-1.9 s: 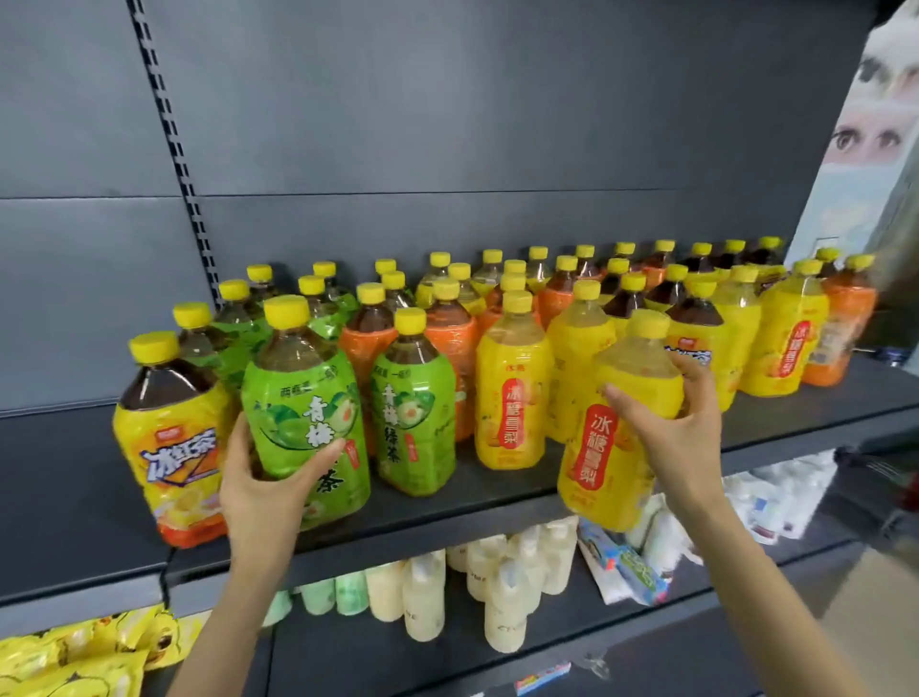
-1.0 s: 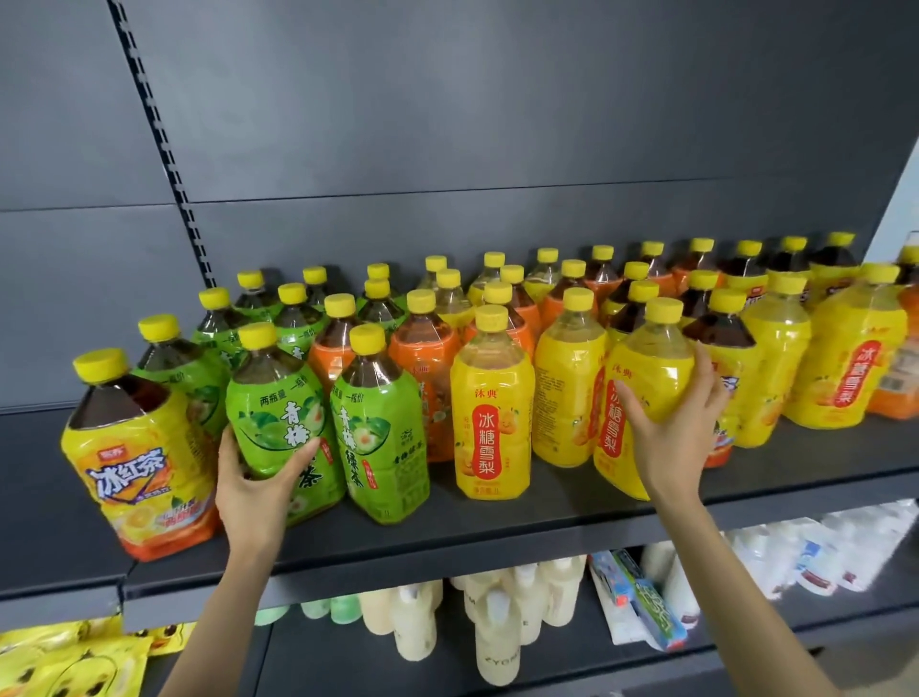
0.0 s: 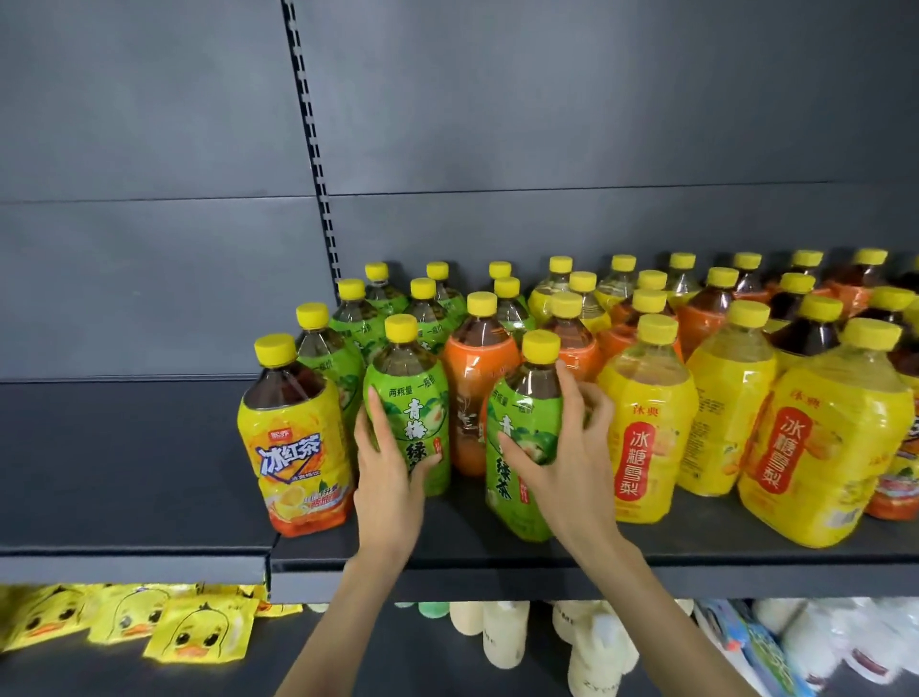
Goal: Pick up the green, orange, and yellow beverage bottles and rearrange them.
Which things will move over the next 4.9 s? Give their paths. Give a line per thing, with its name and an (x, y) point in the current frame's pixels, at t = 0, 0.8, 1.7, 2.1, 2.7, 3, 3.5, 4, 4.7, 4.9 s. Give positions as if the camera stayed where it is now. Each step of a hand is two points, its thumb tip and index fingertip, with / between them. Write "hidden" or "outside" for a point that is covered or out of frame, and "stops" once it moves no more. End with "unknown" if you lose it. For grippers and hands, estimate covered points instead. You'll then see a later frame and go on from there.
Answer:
green plum tea bottle: (409, 410) (404, 396) (392, 367) stops
green plum tea bottle: (528, 443) (542, 443) (550, 442) (549, 443) (555, 444) (535, 442) (482, 406) (480, 389) (481, 359) (481, 359)
orange jasmine tea bottle: (478, 385) (478, 385) (484, 388) (486, 391) (472, 394) (421, 444) (396, 440) (398, 438) (393, 443) (417, 438)
left hand: (439, 450)/(364, 386) (422, 435)/(366, 378) (510, 350)/(461, 294) (514, 376)/(474, 286) (505, 371)/(436, 274) (449, 424)/(383, 324) (427, 427)/(364, 354) (422, 439)/(366, 366) (432, 478)/(347, 390) (460, 482)/(374, 388)
right hand: (497, 433)/(561, 357) (518, 443)/(574, 361) (530, 453)/(574, 365) (529, 451)/(577, 364) (529, 446)/(589, 364) (508, 449)/(562, 363) (475, 424)/(478, 350) (471, 427)/(463, 349) (515, 474)/(493, 411) (607, 475)/(611, 433)

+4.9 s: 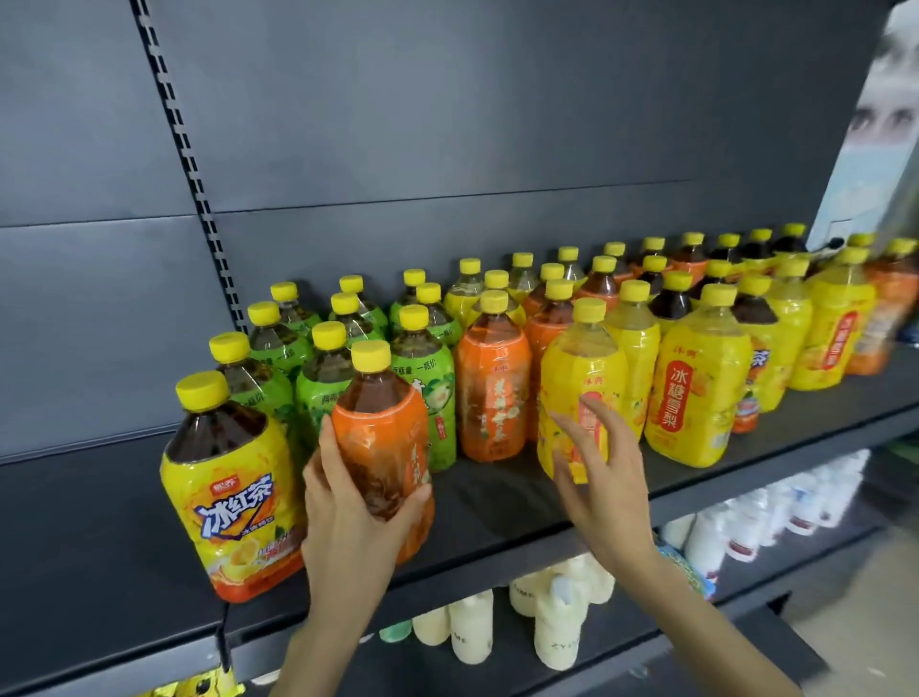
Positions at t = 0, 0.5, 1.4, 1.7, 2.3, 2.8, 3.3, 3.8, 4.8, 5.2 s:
orange jasmine tea bottle: (381, 453) (437, 432) (387, 440) stops
yellow pear drink bottle: (582, 395) (573, 398) (533, 414) (516, 419) (476, 426) (490, 417) (481, 405) stops
orange jasmine tea bottle: (550, 338) (550, 338) (550, 338) (558, 361) (548, 376) (558, 383) (596, 422) (601, 488) (501, 548) (512, 520)
orange jasmine tea bottle: (494, 381) (494, 381) (494, 381) (494, 381) (494, 381) (494, 381) (494, 381) (494, 381) (540, 387) (554, 392)
left hand: (433, 485)/(327, 411) (482, 447)/(391, 384) (614, 363)/(522, 320) (586, 371)/(498, 330) (541, 381)/(453, 339) (542, 379)/(492, 327) (644, 423)/(581, 371) (672, 487)/(578, 448) (620, 564)/(477, 503) (612, 538)/(489, 472)
right hand: (558, 445)/(558, 408) (558, 409)/(624, 332) (592, 378)/(571, 340) (581, 333)/(577, 298) (541, 352)/(564, 281) (557, 363)/(576, 281) (623, 392)/(626, 336) (678, 414)/(614, 388) (525, 362)/(538, 305) (547, 381)/(562, 333)

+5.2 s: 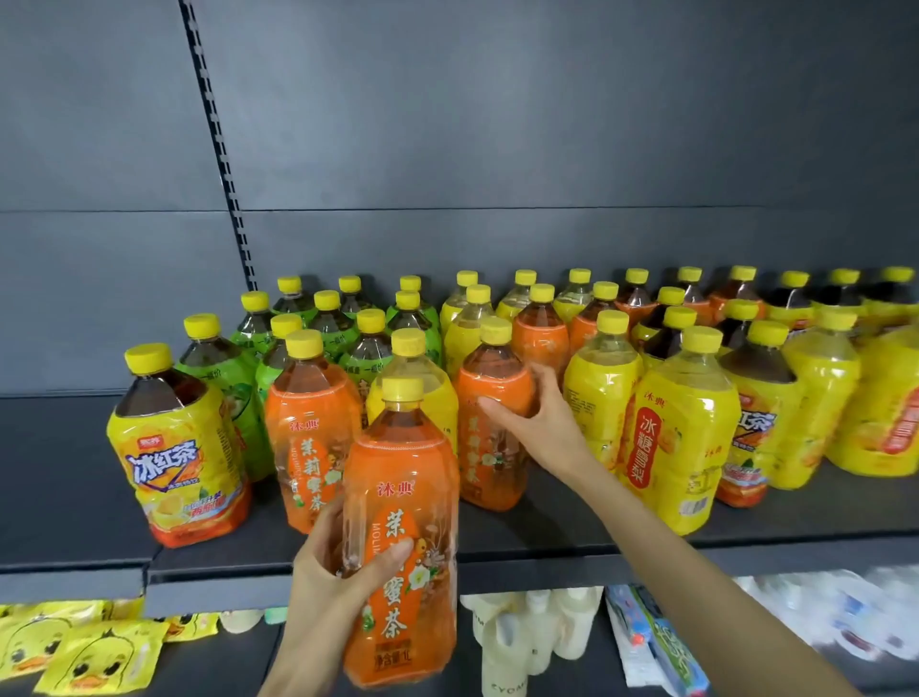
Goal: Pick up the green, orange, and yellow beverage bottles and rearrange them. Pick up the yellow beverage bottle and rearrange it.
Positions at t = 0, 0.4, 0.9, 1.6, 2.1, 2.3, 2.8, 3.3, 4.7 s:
orange jasmine tea bottle: (401, 536) (429, 552) (638, 635) outside outside outside outside outside outside
orange jasmine tea bottle: (495, 417) (526, 469) (763, 615) outside outside outside outside outside (910, 347)
left hand: (418, 574)/(378, 482) (442, 594)/(415, 485) (672, 694)/(548, 528) outside/(808, 454) outside/(863, 397) outside/(896, 390) outside/(837, 402) outside/(861, 393) (746, 438)/(640, 392)
right hand: (479, 403)/(518, 357) (515, 446)/(553, 397) (732, 576)/(737, 490) outside outside outside outside outside (809, 416)/(838, 351)

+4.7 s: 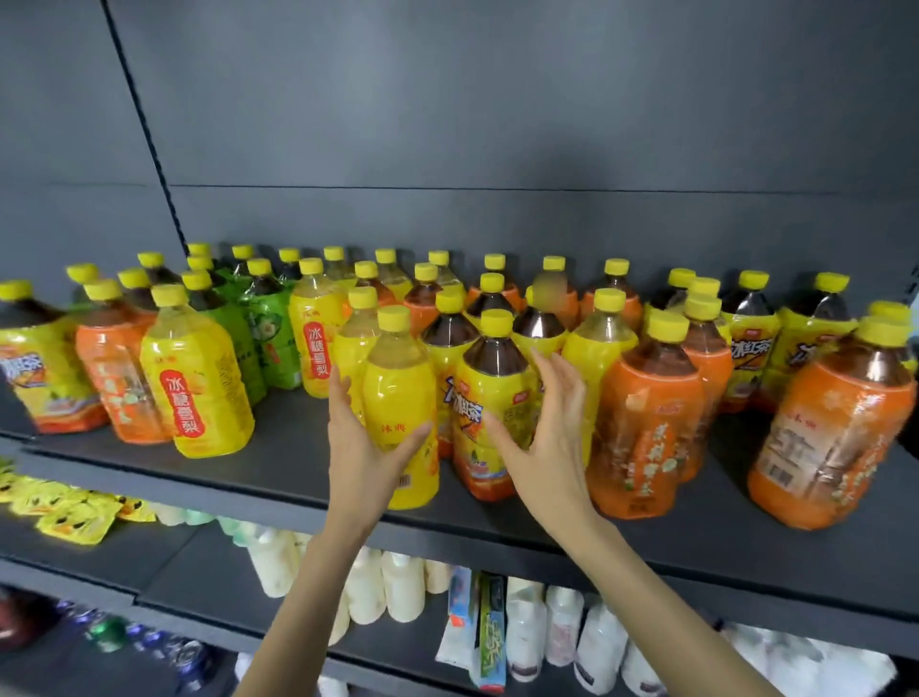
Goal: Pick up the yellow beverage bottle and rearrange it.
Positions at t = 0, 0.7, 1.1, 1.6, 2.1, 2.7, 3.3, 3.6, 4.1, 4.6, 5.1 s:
iced black tea bottle: (492, 410) (513, 427) (550, 452) (591, 465) (592, 462) (624, 483) (683, 503) (822, 509) outside (882, 463) (897, 467)
iced black tea bottle: (448, 366) (448, 366) (448, 366) (475, 371) (488, 385) (499, 414) (537, 451) (702, 472) (783, 463) (773, 449) (762, 453)
left hand: (431, 422)/(334, 362) (423, 414)/(350, 352) (496, 350)/(444, 293) (492, 357)/(448, 291) (515, 385)/(456, 310) (528, 409)/(485, 344) (589, 441)/(524, 352) (789, 456)/(710, 362) (874, 447)/(776, 375) (819, 475)/(786, 401) (504, 572)/(499, 544)
right hand: (482, 409)/(526, 346) (484, 423)/(548, 370) (526, 450)/(585, 394) (569, 463)/(632, 402) (570, 457)/(637, 402) (588, 476)/(665, 427) (692, 500)/(749, 447) (883, 511)/outside outside outside (853, 624)/(837, 580)

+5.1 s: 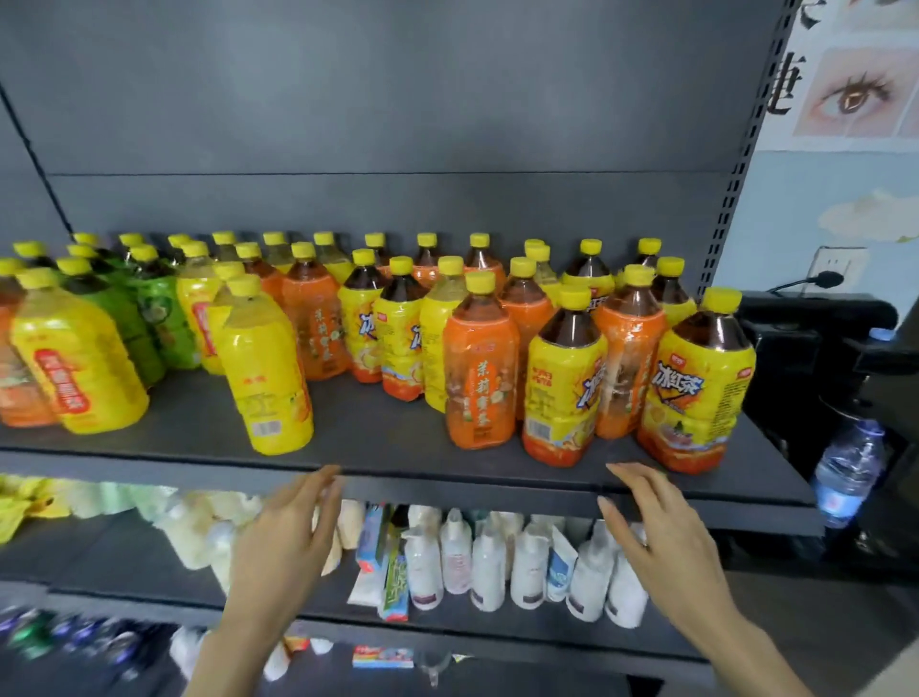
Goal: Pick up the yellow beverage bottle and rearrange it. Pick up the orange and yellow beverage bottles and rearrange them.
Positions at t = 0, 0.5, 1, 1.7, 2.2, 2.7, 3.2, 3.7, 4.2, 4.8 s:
orange jasmine tea bottle: (14, 359) (14, 359) (14, 359) outside (5, 350) outside (34, 356) (55, 357) (51, 357) (58, 345)
yellow pear drink bottle: (78, 355) (78, 355) (78, 355) (10, 342) (10, 339) (67, 344) (80, 340) (91, 328) (112, 326) (57, 297)
left hand: (337, 486)/(342, 468) (20, 599)/(18, 587) (10, 437)/(11, 426) (34, 355)/outside (36, 365)/outside (5, 379)/outside (32, 387)/(18, 325) (65, 384)/(29, 328) (65, 383)/(25, 328) (108, 365)/(31, 320)
right hand: (600, 494)/(605, 469) (337, 542)/(366, 521) (174, 455)/(196, 439) (37, 352)/(102, 303) (45, 351)/(99, 297) (95, 353)/(164, 305) (112, 345)/(172, 300) (111, 343)/(158, 288) (135, 342)/(165, 284) (229, 373)/(221, 325)

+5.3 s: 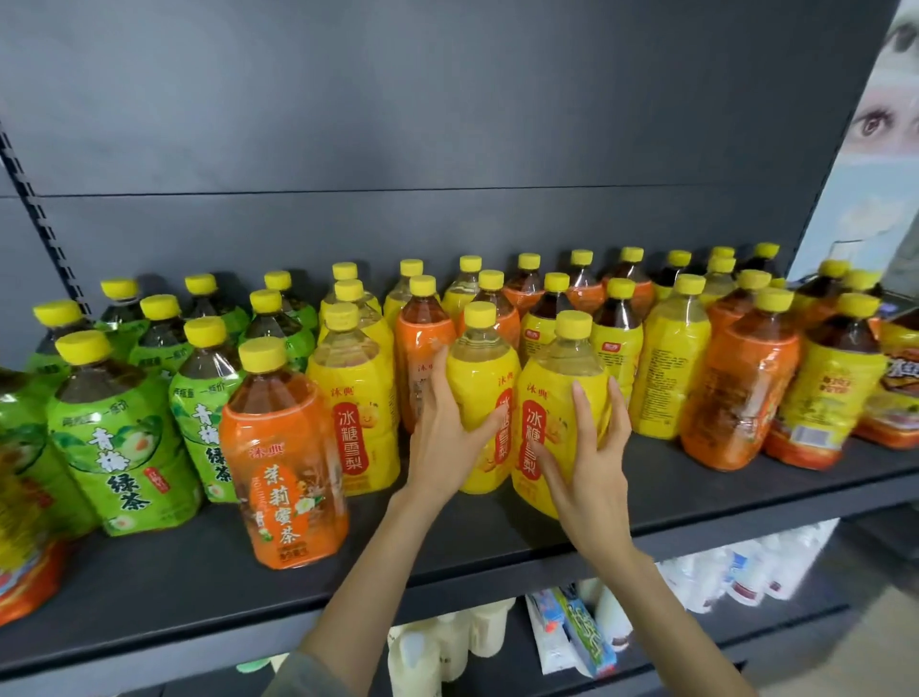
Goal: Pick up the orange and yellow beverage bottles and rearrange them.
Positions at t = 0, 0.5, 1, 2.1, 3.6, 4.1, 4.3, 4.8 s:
yellow pear drink bottle: (561, 417) (582, 389) (585, 387) (585, 387) (585, 387) (585, 387) (583, 383) (571, 379)
yellow pear drink bottle: (482, 400) (433, 440) (412, 443) (408, 447) stops
orange jasmine tea bottle: (422, 349) (422, 349) (422, 349) (471, 400) (678, 413) (664, 390) stops
left hand: (509, 403)/(442, 334) (465, 453)/(387, 372) (443, 465)/(355, 391) (438, 466)/(362, 395) (437, 462)/(362, 394) (439, 466)/(362, 395) (440, 469)/(359, 397) (441, 472)/(356, 401)
right hand: (533, 439)/(577, 377) (566, 407)/(600, 352) (468, 385)/(472, 343) (463, 325)/(450, 303) (639, 398)/(715, 335) (635, 391)/(689, 336) (559, 420)/(582, 362) (537, 399)/(594, 333)

